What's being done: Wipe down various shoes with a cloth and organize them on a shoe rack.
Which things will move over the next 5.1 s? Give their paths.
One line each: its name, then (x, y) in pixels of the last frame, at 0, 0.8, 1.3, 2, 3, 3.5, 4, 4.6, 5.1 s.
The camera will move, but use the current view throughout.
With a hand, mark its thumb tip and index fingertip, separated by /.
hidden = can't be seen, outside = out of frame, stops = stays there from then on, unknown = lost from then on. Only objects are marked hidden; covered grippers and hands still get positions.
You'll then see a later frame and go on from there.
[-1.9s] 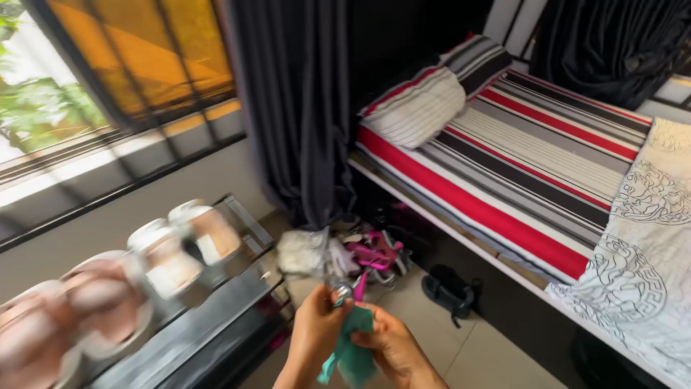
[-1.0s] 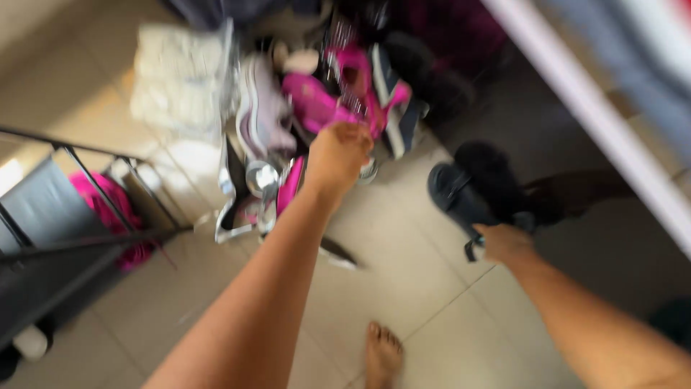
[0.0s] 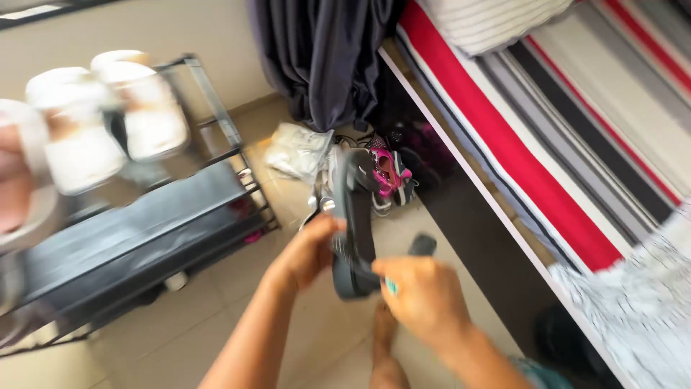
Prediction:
teal cleaning cloth: (391, 286) hidden hidden hidden (94, 270) hidden (169, 259) hidden (364, 348)

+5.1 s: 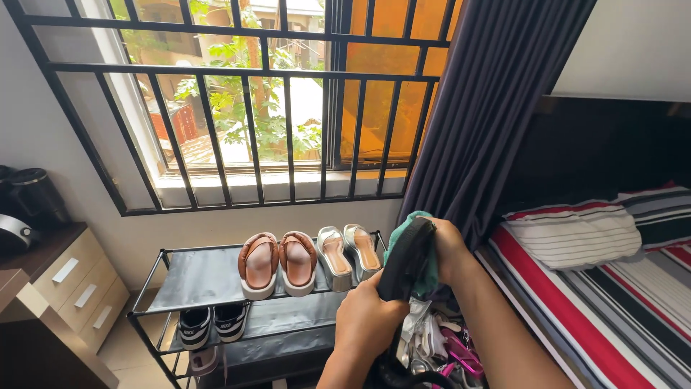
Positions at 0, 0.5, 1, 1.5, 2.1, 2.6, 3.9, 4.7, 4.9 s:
teal cleaning cloth: (419, 251) (425, 211) (380, 303) (401, 298) (423, 264) (416, 281) (522, 289) (432, 278) (432, 255)
black buckled sandal: (402, 286) (390, 293) (337, 280) (341, 273) (385, 292) (363, 310) (403, 305) (398, 300) (389, 256)
left hand: (398, 306)/(396, 271) (374, 270)/(391, 273) (321, 254)/(333, 251) (326, 251)/(330, 246) (307, 260)/(367, 297) (355, 283)/(382, 280) (397, 283)/(414, 296) (392, 286)/(401, 278) (358, 242)/(373, 228)
right hand: (417, 217)/(407, 228) (436, 220)/(418, 219) (395, 320)/(387, 297) (392, 320)/(399, 285) (409, 302)/(400, 250) (379, 321)/(366, 293) (547, 256)/(519, 253) (431, 286)/(428, 248) (431, 266)/(429, 232)

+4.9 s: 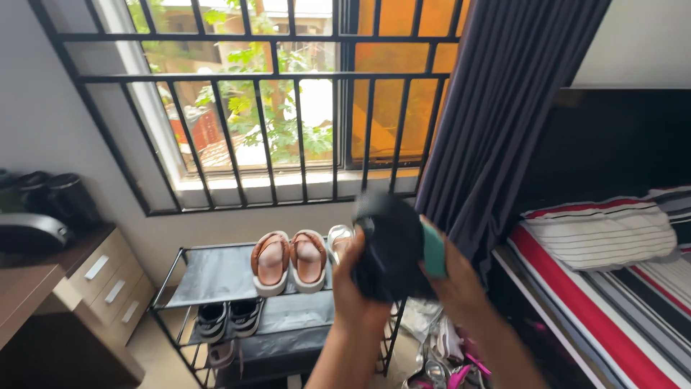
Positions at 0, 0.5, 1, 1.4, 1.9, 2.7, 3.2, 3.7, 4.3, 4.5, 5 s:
teal cleaning cloth: (433, 251) (448, 199) (453, 216) (445, 274) (449, 318) outside (292, 380) (249, 365) (237, 286) (250, 281) (259, 298)
black buckled sandal: (389, 251) (414, 212) (422, 231) (345, 256) (335, 293) (271, 385) outside (234, 315) (226, 273) (246, 296) (266, 290)
left hand: (356, 236)/(371, 223) (390, 208)/(395, 213) (424, 236)/(426, 230) (377, 251)/(355, 237) (341, 294)/(337, 263) (258, 388)/(274, 387) (263, 325)/(258, 342) (218, 290)/(243, 305) (226, 247)/(247, 267) (243, 256)/(273, 273) (270, 254)/(286, 273)
right hand: (431, 261)/(430, 228) (442, 205)/(431, 196) (465, 227)/(452, 222) (454, 292)/(443, 259) (464, 286)/(438, 297) outside/(331, 381) outside (237, 361)/(251, 348) (220, 305)/(230, 291) (231, 285)/(267, 260) (248, 326)/(261, 298)

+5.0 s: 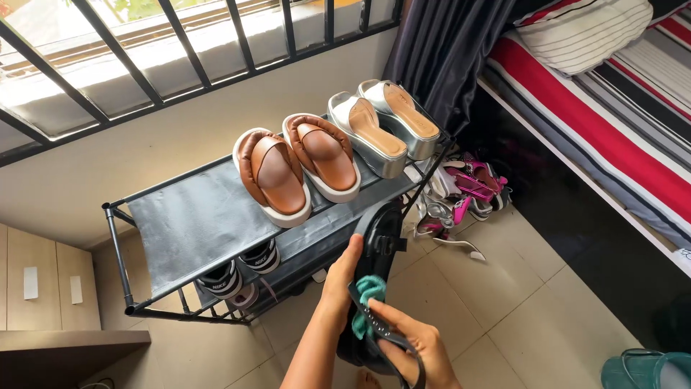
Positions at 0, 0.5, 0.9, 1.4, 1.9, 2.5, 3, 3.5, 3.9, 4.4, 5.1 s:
teal cleaning cloth: (368, 300) (367, 291) (409, 303) (418, 261) (404, 347) (347, 365) (336, 354) (339, 362) (330, 343) (329, 325) (315, 309)
black buckled sandal: (373, 286) (367, 263) (368, 254) (335, 232) (356, 280) (323, 305) (317, 304) (323, 327) (321, 308) (317, 296) (309, 279)
left hand: (353, 238)/(377, 250) (354, 211)/(366, 230) (350, 202)/(368, 227) (304, 195)/(327, 208) (315, 265)/(356, 260) (299, 285)/(328, 286) (294, 288)/(316, 287) (297, 271)/(286, 270) (322, 267)/(305, 259) (300, 281)/(293, 275) (293, 270)/(284, 265)
right hand: (382, 343)/(372, 299) (375, 303)/(373, 282) (412, 299)/(412, 296) (433, 260)/(422, 263) (411, 314)/(378, 326) (362, 338)/(347, 340) (334, 334)/(332, 335) (338, 346)/(337, 350) (333, 328)/(330, 328) (330, 310)/(328, 317) (317, 293)/(316, 297)

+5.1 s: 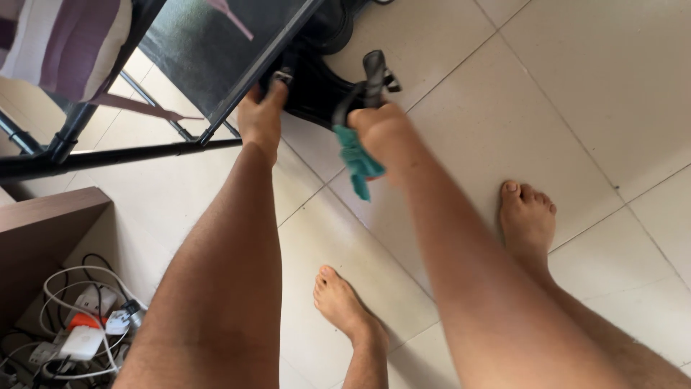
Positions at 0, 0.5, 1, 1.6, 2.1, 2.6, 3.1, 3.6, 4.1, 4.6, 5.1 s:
teal cleaning cloth: (357, 160) (305, 173) (314, 155) (334, 97) (304, 75) (323, 73) (330, 68) (325, 59) (350, 77) (350, 85) (354, 87)
black buckled sandal: (322, 92) (298, 91) (283, 91) (274, 97) (271, 95) (271, 90) (273, 82) (271, 82) (273, 95) (271, 93) (268, 100)
second black sandal: (329, 26) (329, 26) (329, 26) (312, 39) (305, 35) (305, 28) (310, 32) (316, 39) (318, 55) (313, 48) (313, 51)
left hand: (276, 82)/(256, 80) (271, 99)/(270, 97) (286, 93)/(277, 87) (290, 90)/(258, 90) (288, 94)/(264, 87) (288, 90)/(262, 86) (292, 84)/(263, 80) (286, 80)/(258, 79) (301, 121)/(249, 91) (304, 115)/(263, 102) (302, 120)/(257, 103)
right hand: (351, 120)/(352, 132) (288, 141)/(299, 100) (293, 127)/(284, 96) (312, 55)/(338, 31) (286, 29)/outside (287, 58)/(305, 13) (299, 53)/(314, 8) (297, 43)/(315, 9) (332, 79)/(329, 12) (325, 66)/(330, 7) (317, 70)/(319, 7)

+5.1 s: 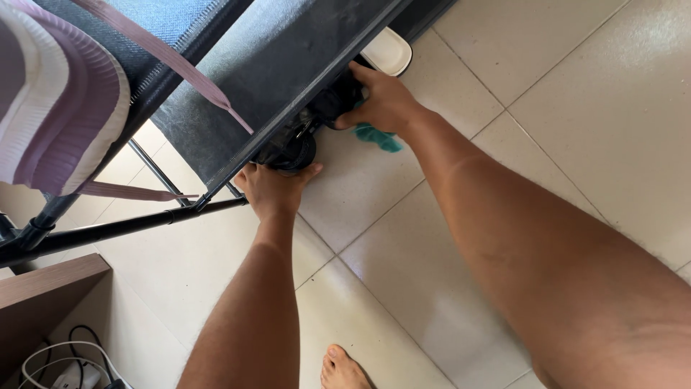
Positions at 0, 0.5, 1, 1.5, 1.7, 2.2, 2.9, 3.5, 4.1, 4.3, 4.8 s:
teal cleaning cloth: (377, 136) (359, 127) (362, 122) (347, 126) (354, 125) (410, 96) (398, 94) (390, 84) (387, 95) (400, 91) outside
black buckled sandal: (287, 149) (279, 147) (280, 150) (275, 152) (275, 151) (268, 156) (268, 158) (268, 157) (267, 158) (263, 154) (222, 134)
second black sandal: (337, 102) (334, 90) (337, 92) (324, 98) (328, 104) (320, 110) (320, 110) (320, 110) (320, 110) (320, 110) hidden
white slipper with dark sole: (389, 52) (389, 52) (389, 52) (389, 52) (389, 52) (383, 55) (383, 54) (379, 44) (368, 57) (362, 31) (362, 31)
left hand: (321, 169)/(275, 151) (309, 159)/(265, 151) (307, 158)/(270, 154) (302, 157)/(271, 155) (302, 159)/(273, 156) (297, 148)/(262, 149) (297, 150)/(260, 148) (296, 149)/(261, 151) (298, 149)/(258, 153) (293, 147)/(240, 153) outside/(511, 36)
right hand: (340, 120)/(343, 61) (331, 116)/(335, 64) (332, 107)/(335, 50) (318, 111)/(320, 66) (331, 117)/(337, 57) (410, 57)/(400, 60) (409, 62)/(399, 60) (400, 51)/(393, 49) (383, 64)/(395, 56) (403, 61)/(406, 58) outside

